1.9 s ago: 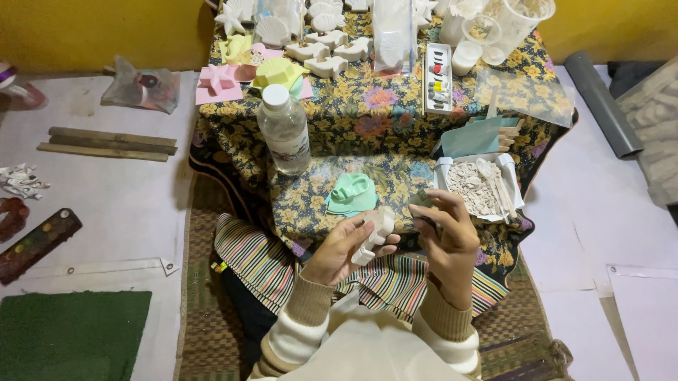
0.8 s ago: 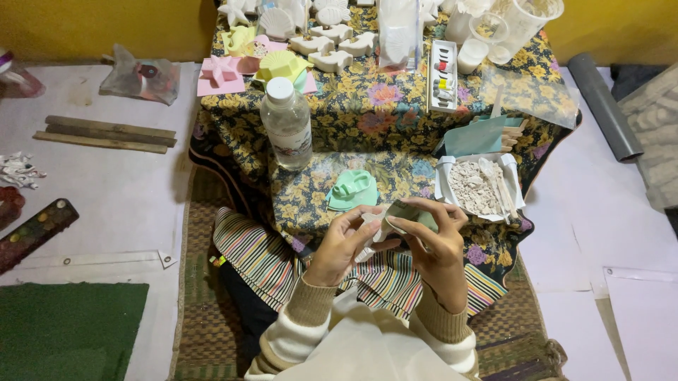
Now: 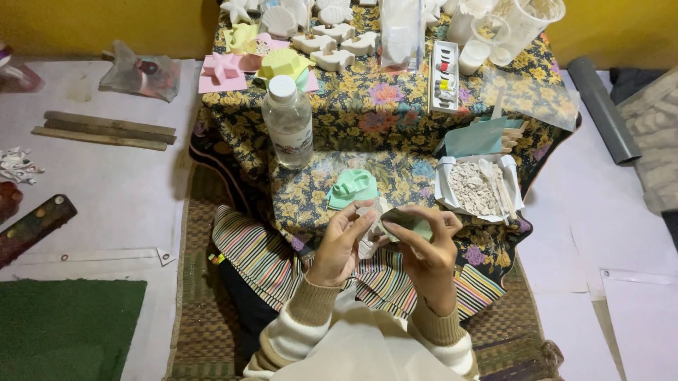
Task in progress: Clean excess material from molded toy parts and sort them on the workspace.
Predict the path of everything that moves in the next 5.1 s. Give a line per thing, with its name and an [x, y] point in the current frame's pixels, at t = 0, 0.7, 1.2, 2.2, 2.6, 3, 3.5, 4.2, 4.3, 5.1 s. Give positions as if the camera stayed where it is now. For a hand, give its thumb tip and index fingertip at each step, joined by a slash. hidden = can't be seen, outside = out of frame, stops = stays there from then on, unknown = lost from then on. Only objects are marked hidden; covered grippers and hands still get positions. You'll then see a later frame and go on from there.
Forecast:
dark green sandpaper piece: [407, 224] [420, 217] [412, 232] [420, 228] [422, 191] [396, 185] stops
left hand: [372, 211]/[375, 201] [384, 221]/[391, 211] [378, 222]/[383, 210] [385, 231]/[394, 216] [371, 216]/[384, 205] [364, 211]/[375, 198] [375, 221]/[385, 206] [373, 215]/[384, 208] [374, 216]/[387, 210] [375, 213]/[392, 211]
right hand: [400, 229]/[385, 224] [417, 221]/[401, 218] [408, 237]/[390, 239] [414, 230]/[399, 233] [412, 194]/[414, 190] [401, 180]/[395, 172] [390, 212]/[379, 204] [412, 202]/[416, 176] [420, 214]/[415, 186] [428, 239]/[400, 201]

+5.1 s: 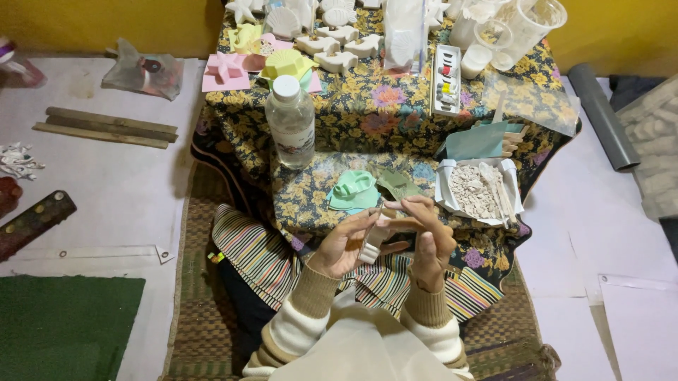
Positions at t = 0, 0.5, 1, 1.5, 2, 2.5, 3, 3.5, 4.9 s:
white plaster dolphin: [375, 235] [378, 232] [365, 216] [366, 213] [372, 214] [371, 212] [371, 211] [377, 213] [362, 203]
dark green sandpaper piece: [398, 184] [398, 184] [396, 185] [408, 175] [400, 203] [398, 204] [397, 208] [405, 203] [403, 219]
left hand: [377, 212]/[393, 210] [375, 212]/[380, 217] [359, 200]/[368, 201] [359, 200]/[370, 192] [359, 206]/[370, 192] [359, 203]/[369, 189] [357, 205]/[367, 191] [362, 205]/[371, 191] [349, 202]/[348, 182]
right hand: [429, 238]/[402, 200] [426, 231]/[412, 187] [389, 190]/[400, 177] [404, 184]/[399, 177] [397, 214]/[386, 201] [393, 217]/[383, 204] [393, 222]/[384, 205] [406, 219]/[396, 202] [401, 235]/[386, 221]

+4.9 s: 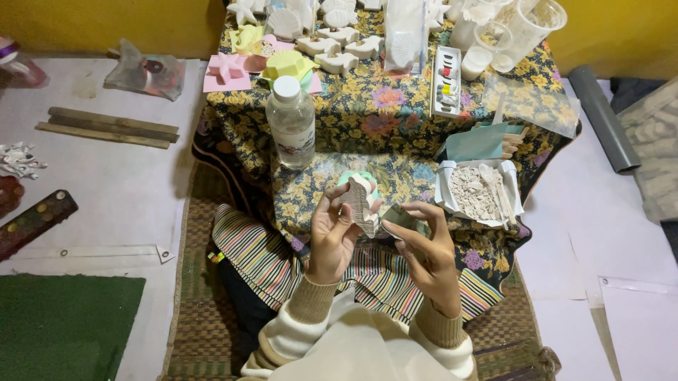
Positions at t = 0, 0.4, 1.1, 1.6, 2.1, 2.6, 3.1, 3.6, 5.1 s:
white plaster dolphin: [361, 205] [357, 203] [358, 203] [357, 204] [357, 203] [359, 206] [356, 205] [354, 211] [386, 212]
dark green sandpaper piece: [403, 221] [395, 224] [400, 230] [397, 235] [395, 235] [409, 204] [418, 197] stops
left hand: [348, 204]/[348, 184] [347, 205]/[346, 188] [344, 205]/[342, 189] [348, 209]/[342, 189] [341, 205]/[341, 190] [349, 208]/[350, 184] [347, 212]/[334, 198] [345, 220]/[328, 201] [384, 220]/[384, 210]
right hand: [400, 237]/[386, 223] [391, 240]/[376, 226] [394, 248]/[380, 234] [401, 249]/[380, 238] [391, 254]/[374, 243] [405, 205]/[408, 181] [367, 223]/[383, 198] [373, 231]/[389, 201] [391, 224]/[413, 178]

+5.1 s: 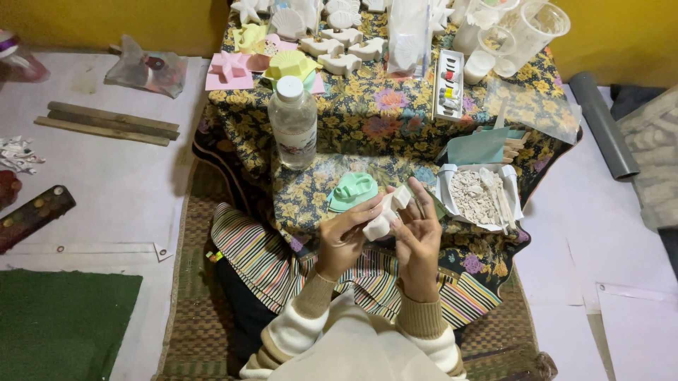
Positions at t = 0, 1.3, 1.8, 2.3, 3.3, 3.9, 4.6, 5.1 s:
white plaster dolphin: [387, 213] [367, 195] [379, 192] [376, 204] [374, 144] [351, 83] [359, 80] [364, 77]
left hand: [385, 221]/[385, 211] [366, 210]/[363, 192] [373, 218]/[341, 178] [373, 207]/[367, 190] [347, 188]/[331, 174] [331, 182]/[328, 171] stops
right hand: [392, 225]/[413, 179] [398, 206]/[389, 195] [398, 205]/[397, 182] [400, 207]/[397, 188] [377, 154]/[382, 133] [358, 95]/[356, 70] [362, 91]/[363, 66] [368, 89]/[368, 68]

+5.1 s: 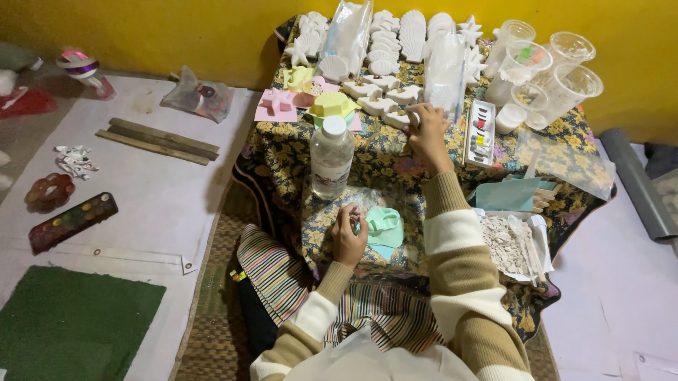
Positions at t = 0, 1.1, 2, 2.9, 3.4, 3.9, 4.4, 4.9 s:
mint green silicone mold: [383, 226] [383, 226] [383, 226] [393, 236] [405, 237] [423, 254] stops
left hand: [360, 217]/[358, 206] [359, 217]/[357, 206] [361, 217]/[359, 206] [390, 235]/[383, 225] [398, 240]/[383, 229] [406, 251]/[399, 233] [390, 251]/[390, 237] [398, 254]/[392, 238]
right hand: [402, 131]/[404, 112] [410, 122]/[407, 107] [418, 119]/[412, 106] [412, 239]/[412, 229] [406, 232]/[407, 225] [424, 244]/[423, 246] [416, 246]/[425, 243] [425, 246]/[432, 238]

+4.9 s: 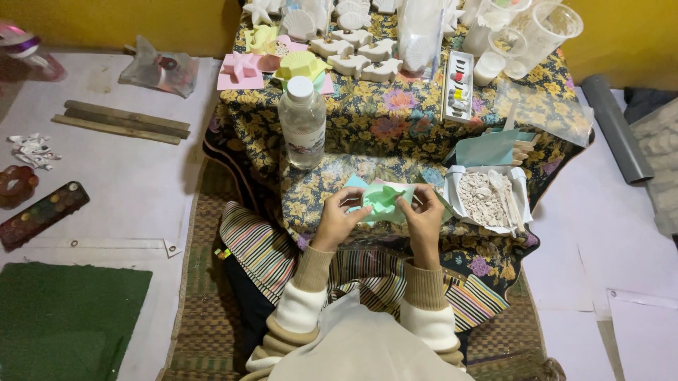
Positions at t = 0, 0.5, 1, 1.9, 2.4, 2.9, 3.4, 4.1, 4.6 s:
mint green silicone mold: [383, 201] [383, 207] [380, 206] [383, 199] [384, 206] [247, 34] [253, 44] [254, 38] [265, 39]
left hand: [372, 208]/[366, 193] [363, 204]/[361, 196] [363, 204]/[359, 196] [360, 203]/[359, 193] [370, 212]/[373, 197] [238, 69]/[237, 47] [253, 64]/[248, 52] [256, 58]/[251, 49] [269, 55]/[262, 46]
right hand: [399, 199]/[406, 189] [397, 197]/[402, 192] [390, 198]/[400, 195] [402, 193]/[403, 186] [400, 201]/[403, 190] [384, 193]/[394, 179] stops

